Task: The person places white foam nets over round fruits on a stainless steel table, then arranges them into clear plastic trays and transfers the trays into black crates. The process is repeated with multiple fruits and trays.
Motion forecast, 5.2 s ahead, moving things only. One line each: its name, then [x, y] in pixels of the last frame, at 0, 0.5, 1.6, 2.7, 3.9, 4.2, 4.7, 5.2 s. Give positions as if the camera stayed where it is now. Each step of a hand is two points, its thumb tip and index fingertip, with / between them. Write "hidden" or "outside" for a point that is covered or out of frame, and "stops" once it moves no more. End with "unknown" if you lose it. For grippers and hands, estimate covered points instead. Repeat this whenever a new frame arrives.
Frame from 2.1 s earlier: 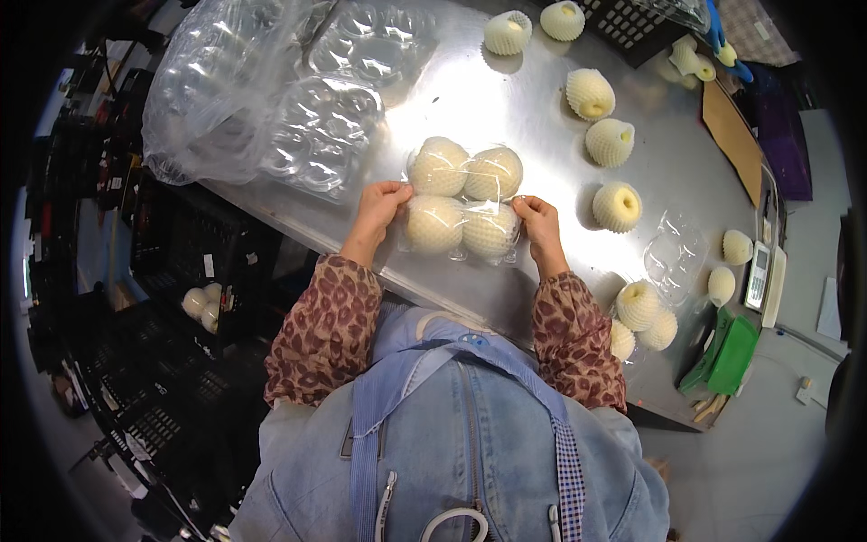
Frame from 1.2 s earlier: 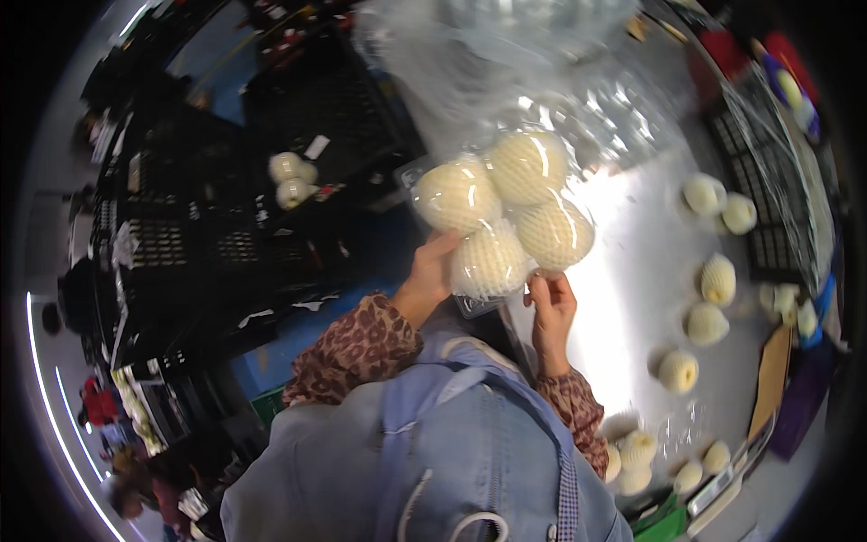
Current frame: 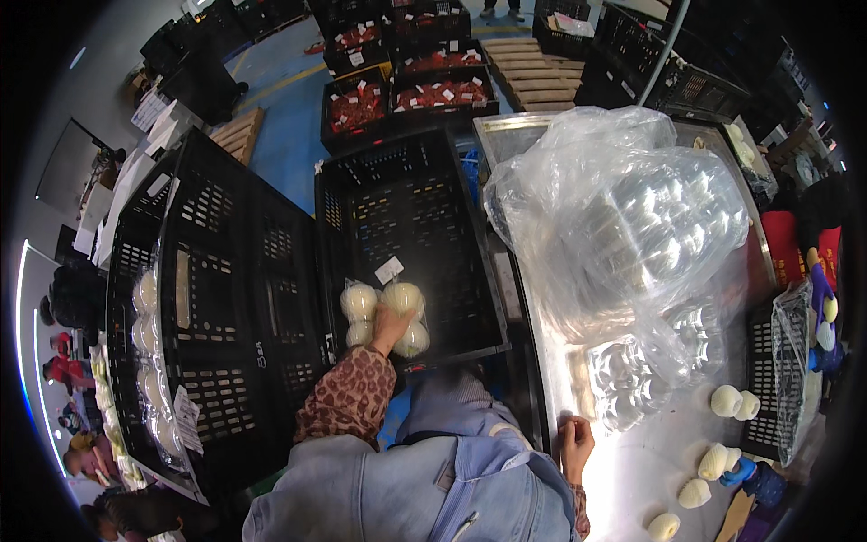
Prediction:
clear plastic clamshell tray: [623, 382] [623, 382] [623, 382] [623, 382] [623, 382] [623, 382] [633, 383] [648, 448]
left hand: [413, 310]/[380, 303] [407, 299]/[376, 292] [396, 306]/[389, 302] [403, 306]/[391, 312] [408, 295]/[392, 301] [548, 335]/[539, 326] [586, 364]/[579, 345] [591, 346]/[580, 349]
right hand: [570, 422]/[567, 420] [569, 420]/[566, 418] [572, 415]/[570, 414] [575, 416]/[571, 416] [592, 453]/[583, 451] [616, 417]/[618, 419] [638, 418]/[644, 425] [657, 486]/[663, 485]

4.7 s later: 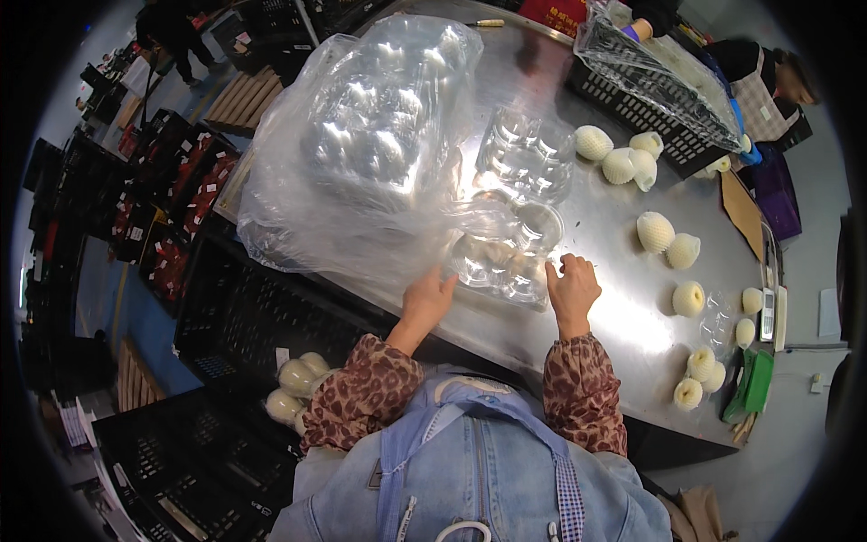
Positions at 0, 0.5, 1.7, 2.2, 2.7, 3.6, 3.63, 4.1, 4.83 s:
clear plastic clamshell tray: [504, 252] [575, 286] [568, 327] [568, 327] [568, 327] [568, 327] [568, 327] [568, 327] [574, 331]
yellow fruit in white foam net: [654, 232] [654, 232] [654, 232] [654, 232] [654, 228] [643, 336] [643, 337] [641, 332] [558, 352]
left hand: [455, 279]/[440, 269] [444, 262]/[446, 269] [537, 332]/[533, 324] [544, 343]/[540, 335] [536, 347]/[532, 340] [648, 347]/[631, 302] [648, 348]/[632, 302] [563, 328]/[542, 307] [526, 337]/[522, 332]
right hand: [550, 265]/[562, 264] [630, 297]/[636, 289] [692, 359]/[695, 353] [669, 273]/[686, 253] [643, 238]/[664, 218] [619, 360]/[659, 308] [619, 360]/[659, 309] [628, 358]/[645, 302] [557, 371]/[554, 327]

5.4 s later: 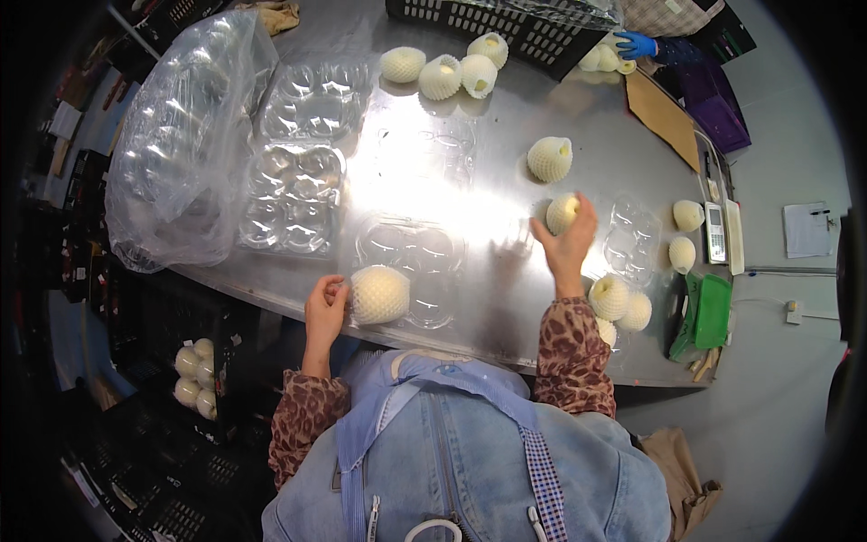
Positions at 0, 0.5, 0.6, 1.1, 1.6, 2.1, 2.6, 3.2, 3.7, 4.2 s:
yellow fruit in white foam net: [564, 214] [567, 217] [554, 216] [508, 233] [545, 232] stops
green fruit in white foam net: [488, 50] [488, 50] [488, 50] [488, 50] [488, 50] [487, 54] [526, 56] [439, 216] [435, 258] [432, 252]
left hand: [346, 286]/[342, 279] [344, 279]/[329, 262] [356, 273]/[339, 252] [438, 278]/[422, 227] [365, 269]/[346, 240] [369, 276]/[358, 253] [371, 272]/[361, 250] [421, 238]/[397, 194] [437, 260]/[414, 211] [458, 297]/[394, 225]
right hand: [532, 222]/[574, 194] [549, 217]/[587, 201] [537, 224]/[574, 199] [489, 260]/[528, 208] [532, 208]/[577, 172] [472, 54]/[509, 41] [537, 46]/[530, 50] [483, 195]/[426, 177] [441, 308]/[432, 212] [443, 281]/[460, 214]

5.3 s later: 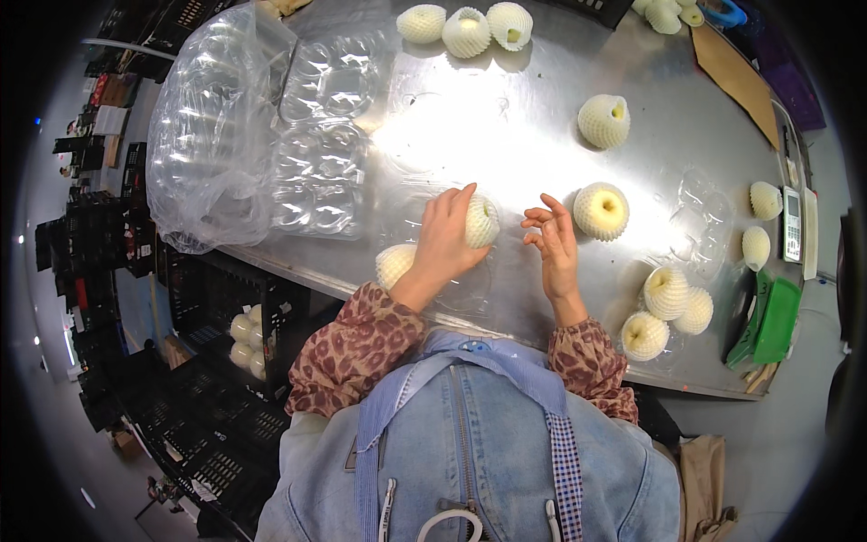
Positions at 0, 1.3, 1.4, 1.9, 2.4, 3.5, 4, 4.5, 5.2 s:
green fruit in white foam net: [475, 221] [458, 224] stops
pale fruit in white foam net: [603, 121] [602, 109] [603, 112] [559, 169] stops
pale fruit in white foam net: [509, 26] [509, 26] [509, 26] [509, 26] [519, 30] [406, 265] [381, 213] [409, 219] [384, 229]
left hand: [485, 245]/[471, 186] [421, 230]/[405, 192] [425, 231]/[410, 193] [402, 239]/[387, 211] [392, 231]/[382, 211] [415, 243]/[427, 205] [392, 244]/[382, 228] [405, 248]/[407, 246] [403, 256]/[405, 259]
right hand: [547, 222]/[541, 196] [605, 109]/[603, 93] [604, 123]/[606, 95] [561, 134]/[577, 90] [504, 23]/[538, 24] [441, 286]/[422, 218] [400, 232]/[411, 166] [422, 233]/[427, 179] [427, 306]/[401, 251]

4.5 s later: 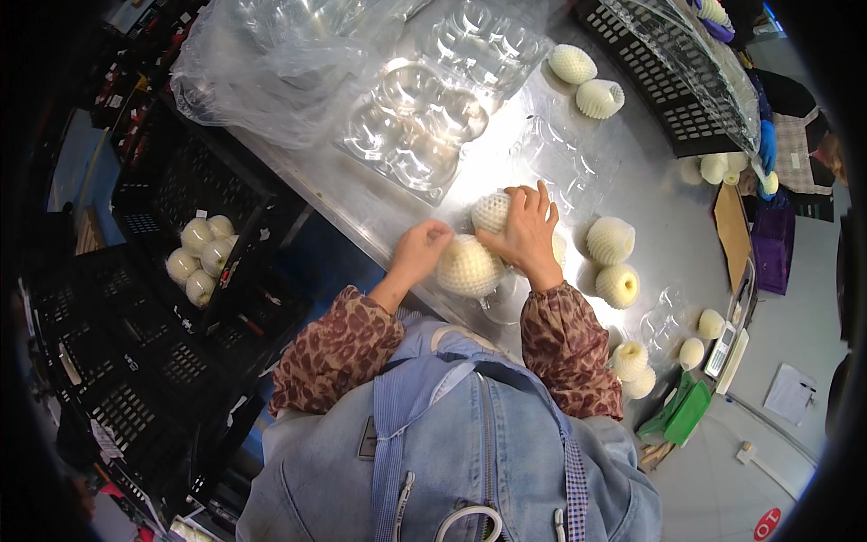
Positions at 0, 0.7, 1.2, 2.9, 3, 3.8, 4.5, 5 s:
yellow fruit in white foam net: [599, 98] [599, 98] [599, 98] [545, 259] [545, 261] [562, 304] [576, 310] [576, 308]
left hand: [447, 235]/[445, 233] [445, 242]/[440, 245] [445, 242]/[438, 245] [544, 269]/[541, 206] [544, 273]/[541, 213] [556, 299]/[559, 244] [569, 294]/[574, 260] [535, 314]/[578, 280]
right hand: [481, 231]/[511, 189] [460, 300]/[473, 241] [459, 298]/[469, 238] [514, 283]/[575, 217] [512, 289]/[576, 224] [506, 321]/[588, 264] [517, 344]/[597, 270] [594, 326]/[547, 276]

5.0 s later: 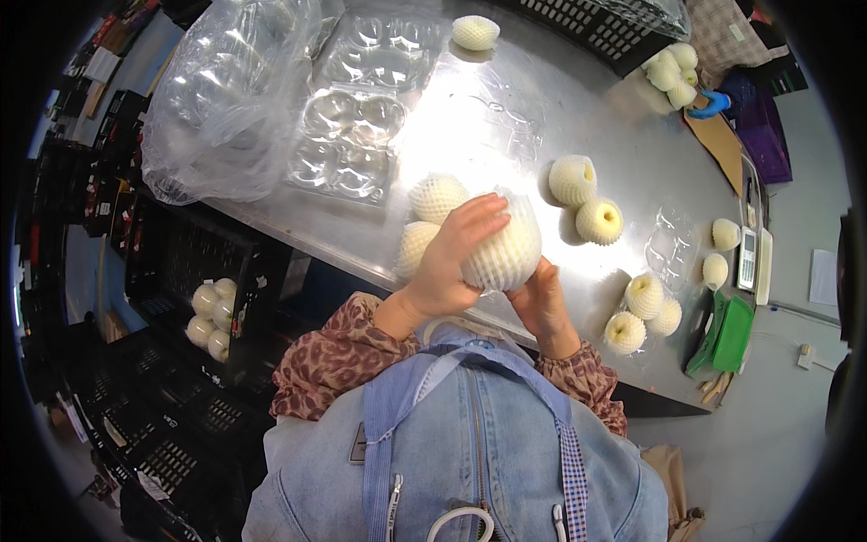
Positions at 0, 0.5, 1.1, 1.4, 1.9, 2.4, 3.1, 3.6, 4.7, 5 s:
clear plastic clamshell tray: [458, 240] [458, 240] [458, 240] [458, 240] [458, 240] [463, 238] [462, 238] [469, 229] [492, 213] [486, 218]
yellow fruit in white foam net: [417, 249] [417, 249] [436, 252] [436, 251] [440, 251] [434, 251] [434, 251] [434, 251] [446, 242] [448, 245]
green fruit in white foam net: [491, 213] [491, 213] [491, 213] [491, 213] [491, 213] [491, 213] [491, 213] [491, 213] [538, 211] [527, 202]
pale fruit in white foam net: [439, 198] [439, 198] [439, 198] [439, 198] [439, 198] [439, 198] [439, 198] [439, 198] [459, 197] [459, 185]
yellow fruit in white foam net: [501, 244] [515, 272] [474, 261] [471, 259] [474, 262] [483, 263] [483, 263] [483, 263] [510, 252] [513, 257]
left hand: [492, 271]/[509, 219] [459, 276]/[476, 230] [444, 280]/[448, 225] [441, 280]/[449, 225] [441, 281]/[450, 227] [447, 270]/[425, 214] [398, 268]/[396, 258] [410, 265]/[412, 266] [415, 213]/[416, 202] [418, 210]/[419, 201]
right hand: [554, 263]/[503, 232] [489, 316]/[535, 240] [470, 289]/[502, 247] [471, 284]/[499, 242] [482, 243]/[487, 236] [534, 168]/[542, 149] [502, 294]/[504, 281] [510, 282]/[506, 282] [546, 236]/[544, 229] [541, 239]/[540, 235]

